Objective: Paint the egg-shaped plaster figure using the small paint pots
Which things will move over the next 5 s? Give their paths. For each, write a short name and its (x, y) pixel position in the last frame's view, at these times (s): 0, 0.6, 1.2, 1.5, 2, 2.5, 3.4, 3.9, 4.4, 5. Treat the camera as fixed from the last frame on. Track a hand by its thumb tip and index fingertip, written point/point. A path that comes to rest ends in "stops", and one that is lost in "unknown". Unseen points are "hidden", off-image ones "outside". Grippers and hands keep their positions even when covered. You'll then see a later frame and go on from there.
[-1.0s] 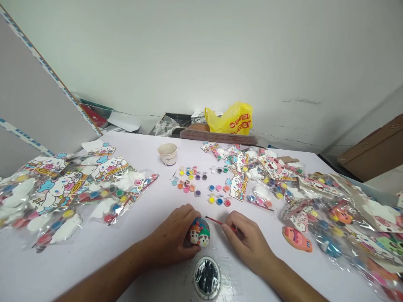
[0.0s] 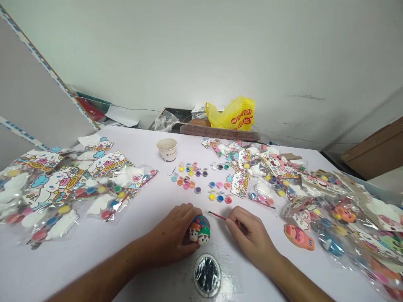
thin red paintbrush: (225, 219) (219, 227) (221, 221) (224, 221) (221, 223) (229, 207) (206, 168) (207, 168) (214, 168) (209, 170)
right hand: (227, 220)/(235, 235) (223, 224)/(231, 238) (225, 223)/(232, 237) (226, 221)/(233, 237) (224, 225)/(231, 239) (232, 208)/(235, 223) (205, 168)/(209, 175) (207, 168)/(210, 175) (217, 164)/(221, 177) (207, 170)/(210, 177)

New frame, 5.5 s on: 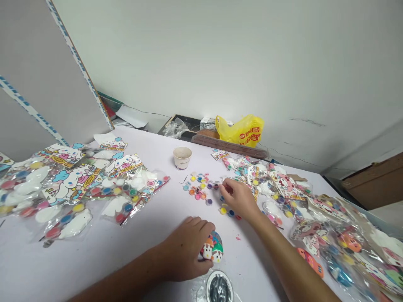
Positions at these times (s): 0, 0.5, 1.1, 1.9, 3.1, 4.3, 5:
thin red paintbrush: (222, 185) (223, 185) (223, 187) (238, 242) (235, 242) stops
right hand: (221, 186)/(226, 194) (221, 185)/(223, 192) (220, 187)/(222, 193) (242, 238)/(249, 258) (240, 238)/(244, 257) stops

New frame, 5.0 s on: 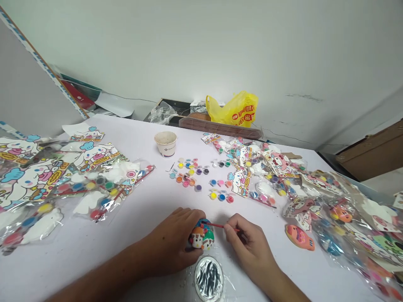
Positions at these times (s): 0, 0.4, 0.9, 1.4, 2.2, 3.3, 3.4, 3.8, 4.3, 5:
thin red paintbrush: (222, 226) (225, 226) (227, 227) (224, 227) (229, 230) (230, 231) (228, 231) (229, 230) (226, 228) (229, 230)
right hand: (226, 224)/(232, 241) (227, 223)/(234, 241) (229, 224)/(238, 241) (229, 226)/(239, 242) (232, 226)/(245, 243) stops

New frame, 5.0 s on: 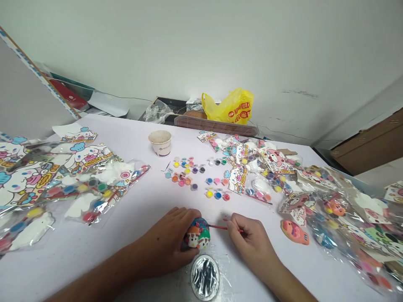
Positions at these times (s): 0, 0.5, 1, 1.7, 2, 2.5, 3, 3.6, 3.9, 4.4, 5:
thin red paintbrush: (224, 228) (225, 228) (227, 227) (230, 226) (225, 224) (223, 222) (224, 219) (219, 222) (220, 221) (218, 222) (221, 220)
left hand: (195, 250)/(201, 227) (195, 249)/(201, 227) (194, 250)/(202, 229) (191, 245)/(203, 221) (189, 242)/(201, 220) (188, 244)/(201, 220) (190, 244)/(200, 220) stops
right hand: (227, 221)/(242, 238) (228, 222)/(243, 239) (229, 222)/(244, 238) (233, 219)/(247, 238) (229, 220)/(240, 239) (227, 217)/(235, 236) (227, 216)/(233, 234) (225, 219)/(230, 236) stops

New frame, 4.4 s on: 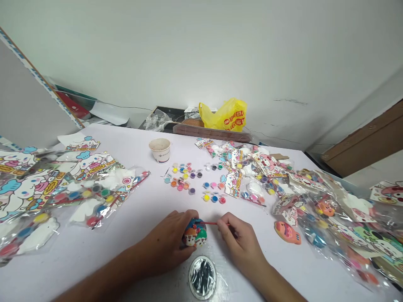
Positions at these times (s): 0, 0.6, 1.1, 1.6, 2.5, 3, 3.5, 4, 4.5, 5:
right hand: (219, 221)/(223, 237) (220, 219)/(225, 235) (223, 217)/(227, 234) (220, 220)/(226, 237) (220, 220)/(225, 235) (219, 219)/(223, 235) (218, 222)/(223, 237) (218, 222)/(224, 238) (220, 224)/(230, 241) (221, 223)/(230, 240)

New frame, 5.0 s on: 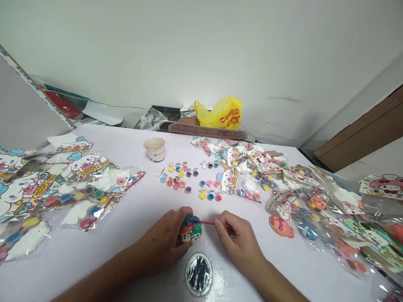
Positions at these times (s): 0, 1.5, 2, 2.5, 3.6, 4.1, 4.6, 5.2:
thin red paintbrush: (212, 223) (215, 224) (216, 219) (219, 217) (215, 220) (216, 218) (217, 215) (219, 213)
right hand: (217, 220)/(226, 236) (218, 219)/(228, 235) (218, 217)/(227, 232) (223, 214)/(229, 229) (219, 215)/(223, 232) (219, 213)/(224, 231) (220, 211)/(223, 229) (223, 210)/(226, 227)

